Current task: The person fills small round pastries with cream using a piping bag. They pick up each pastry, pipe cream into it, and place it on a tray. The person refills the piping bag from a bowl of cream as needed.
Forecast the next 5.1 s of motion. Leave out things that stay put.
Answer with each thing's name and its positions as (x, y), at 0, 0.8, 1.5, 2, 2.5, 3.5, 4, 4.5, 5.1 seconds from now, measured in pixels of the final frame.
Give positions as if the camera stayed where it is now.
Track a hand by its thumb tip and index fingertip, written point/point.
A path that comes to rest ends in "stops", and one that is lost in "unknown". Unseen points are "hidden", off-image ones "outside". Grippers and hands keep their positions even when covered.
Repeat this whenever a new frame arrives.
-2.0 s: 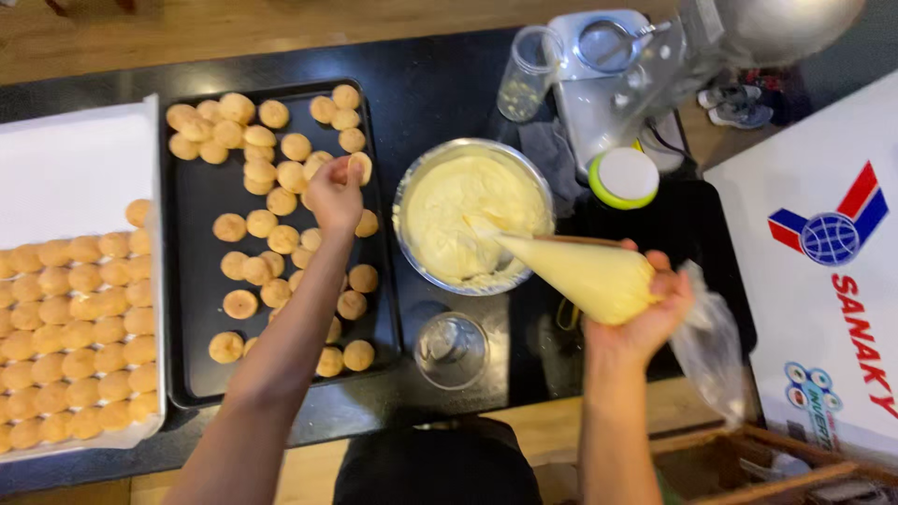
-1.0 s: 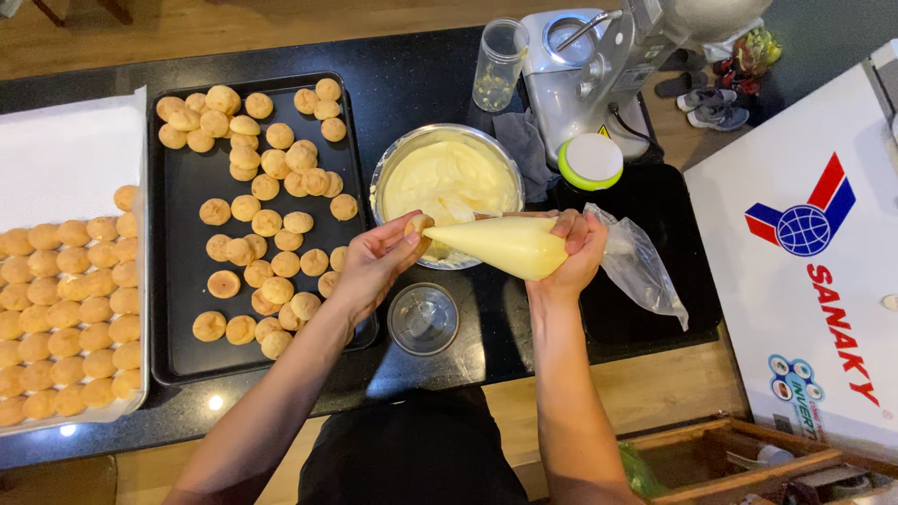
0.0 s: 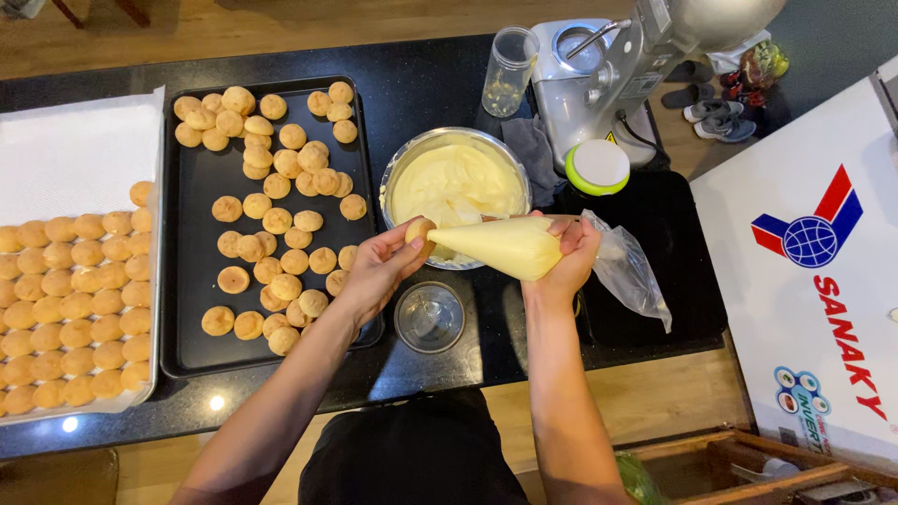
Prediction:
piping bag of yellow cream: (511, 245) (531, 250) (549, 275) (512, 225) (470, 226) (495, 216) (495, 201) (488, 215) (457, 227)
small round golden pastry: (420, 231) (427, 241) (392, 240) (81, 200) (88, 184) (102, 193) stops
small round golden pastry: (233, 279) (233, 279) (233, 279) (233, 279) (233, 279) (239, 278) (235, 266) (240, 261) (373, 227)
left hand: (417, 240)/(426, 221) (426, 241)/(433, 221) (372, 230)/(389, 217) (75, 170)/(72, 161) (73, 160)/(56, 163) (220, 265)/(203, 245) (213, 254)/(199, 242) (219, 245)/(215, 242) (336, 224)/(348, 203)
right hand: (589, 220)/(571, 247) (607, 233)/(589, 253) (624, 277)/(598, 289) (574, 217)/(551, 226) (518, 214)/(500, 226) (552, 205)/(540, 219) (554, 188)/(542, 208) (549, 195)/(536, 204) (529, 193)/(517, 228)

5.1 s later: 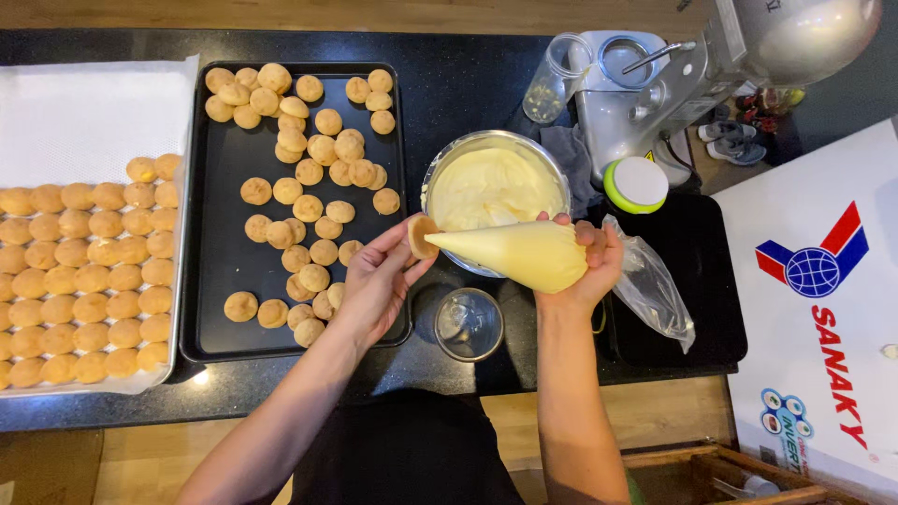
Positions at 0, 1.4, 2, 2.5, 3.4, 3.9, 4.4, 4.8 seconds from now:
piping bag of yellow cream: (528, 254) (529, 255) (547, 260) (567, 279) (604, 318) (568, 257) (545, 271) (534, 245)
small round golden pastry: (421, 236) (433, 245) (446, 241) (465, 245) (400, 241) (100, 156) (106, 168) (109, 170)
left hand: (407, 240)/(419, 218) (427, 251)/(435, 226) (451, 260)/(449, 224) (485, 270)/(480, 230) (412, 249)/(411, 227) (104, 133)/(62, 107) (75, 159)/(69, 140) (227, 306)/(214, 287)
right hand: (611, 228)/(594, 263) (606, 216)/(597, 256) (626, 240)/(612, 266) (645, 271)/(632, 290) (696, 338)/(664, 341) (638, 262)/(615, 269) (598, 269)/(586, 286) (593, 243)/(590, 266)

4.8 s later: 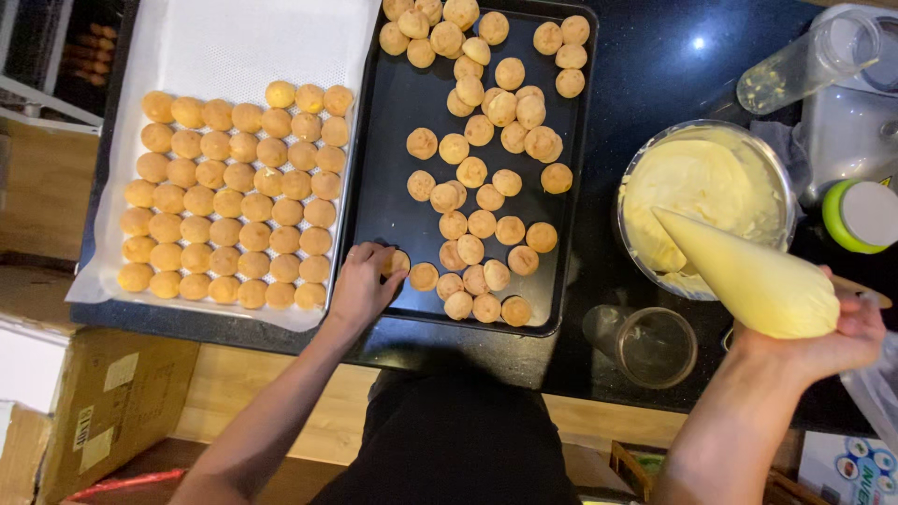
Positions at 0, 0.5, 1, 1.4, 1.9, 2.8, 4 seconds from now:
piping bag of yellow cream: (761, 283) (773, 277) (774, 299) (798, 320) (816, 332) (814, 335) (796, 334)
small round golden pastry: (394, 262) (411, 249) (597, 245) (639, 270) (652, 279) (665, 285) (704, 290)
left hand: (402, 274)/(392, 252) (421, 252)/(411, 249) (626, 273)/(635, 252) (672, 306)/(681, 275) (691, 314)/(696, 282) (697, 313)/(703, 280) (735, 313)/(731, 284)
right hand: (864, 308)/(845, 331) (868, 293)/(878, 291) outside/(884, 323) outside outside outside outside/(889, 364)

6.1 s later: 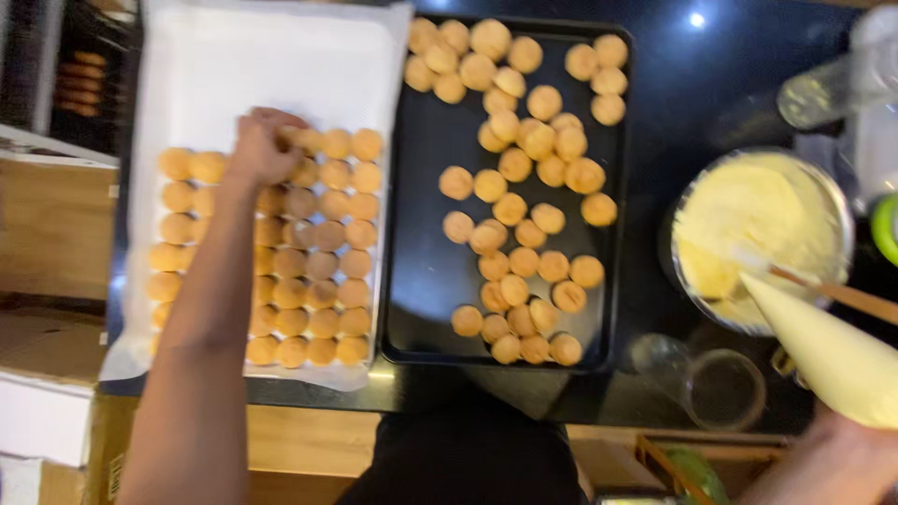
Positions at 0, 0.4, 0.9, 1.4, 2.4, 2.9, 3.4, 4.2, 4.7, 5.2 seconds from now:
piping bag of yellow cream: (839, 358) (830, 324) (774, 283) (732, 277) (775, 320) (770, 320) (792, 320) (782, 349) (798, 388) (803, 360)
small round golden pastry: (457, 226) (457, 226) (482, 234) (603, 261) (655, 296) (659, 295) (684, 291) (730, 304) (674, 294) (292, 148)
left hand: (309, 144)/(313, 119) (423, 222)/(423, 200) (467, 227)/(466, 218) (595, 272)/(598, 241) (656, 306)/(651, 266) (659, 305)/(653, 265) (686, 313)/(675, 264) (726, 299)/(723, 290) (662, 291)/(664, 284) (316, 144)/(287, 124)
right hand: outside outside (890, 270)/(872, 297) (856, 245)/(832, 285) outside/(885, 331) outside/(873, 329) outside/(897, 337) (885, 380)/(851, 394) outside/(866, 440) unknown

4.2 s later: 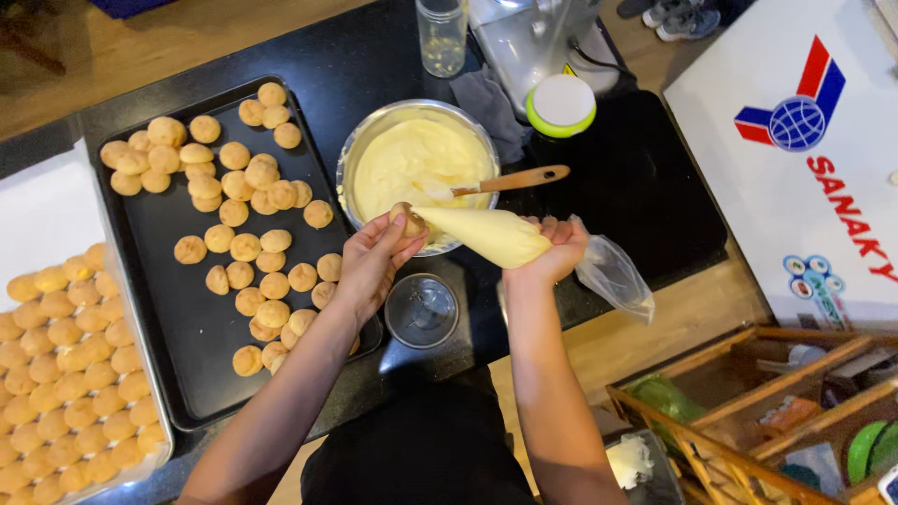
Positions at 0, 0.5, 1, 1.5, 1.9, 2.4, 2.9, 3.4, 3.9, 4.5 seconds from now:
piping bag of yellow cream: (495, 236) (543, 261) (531, 236) (518, 212) (516, 198) (481, 206) (444, 202) (443, 214) (447, 213) (441, 219)
small round golden pastry: (408, 220) (338, 234) (0, 272) outside outside stops
small round golden pastry: (189, 250) (189, 250) (189, 250) (189, 250) (191, 237) (207, 232) (326, 221) (349, 232) (357, 235) (356, 238)
left hand: (397, 218)/(409, 213) (320, 236)/(334, 231) (10, 259)/outside outside (187, 240)/(179, 227) (201, 231)/(196, 222) (299, 230)/(311, 205) (330, 242)/(340, 218) (342, 242)/(349, 216) (342, 245)/(350, 220)
right hand: (576, 218)/(560, 243) (636, 255)/(606, 274) unknown

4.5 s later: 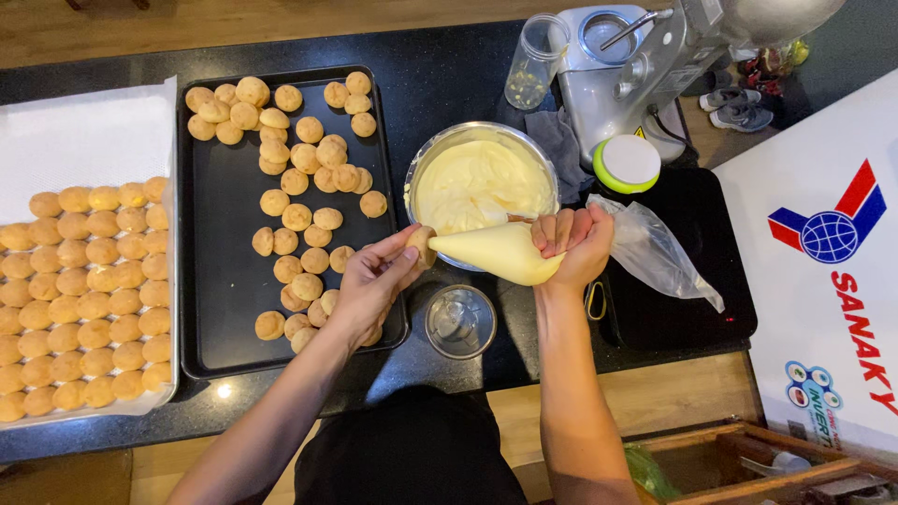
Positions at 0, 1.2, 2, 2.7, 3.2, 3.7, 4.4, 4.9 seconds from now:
piping bag of yellow cream: (508, 251) (532, 267) (535, 281) (564, 267) (571, 261) (577, 255) (485, 187) (501, 210)
small round golden pastry: (421, 247) (447, 254) (471, 253) (319, 220) (4, 199) hidden hidden (58, 179)
left hand: (412, 250)/(422, 229) (446, 264)/(449, 240) (449, 247)/(461, 241) (291, 217)/(310, 205) (23, 185)/outside (54, 181)/(30, 157) (513, 128)/(547, 145) (547, 156)/(555, 159)
right hand: (599, 203)/(582, 247) (613, 237)/(599, 264) (619, 283)/(597, 304) (671, 261)/(638, 285) unknown

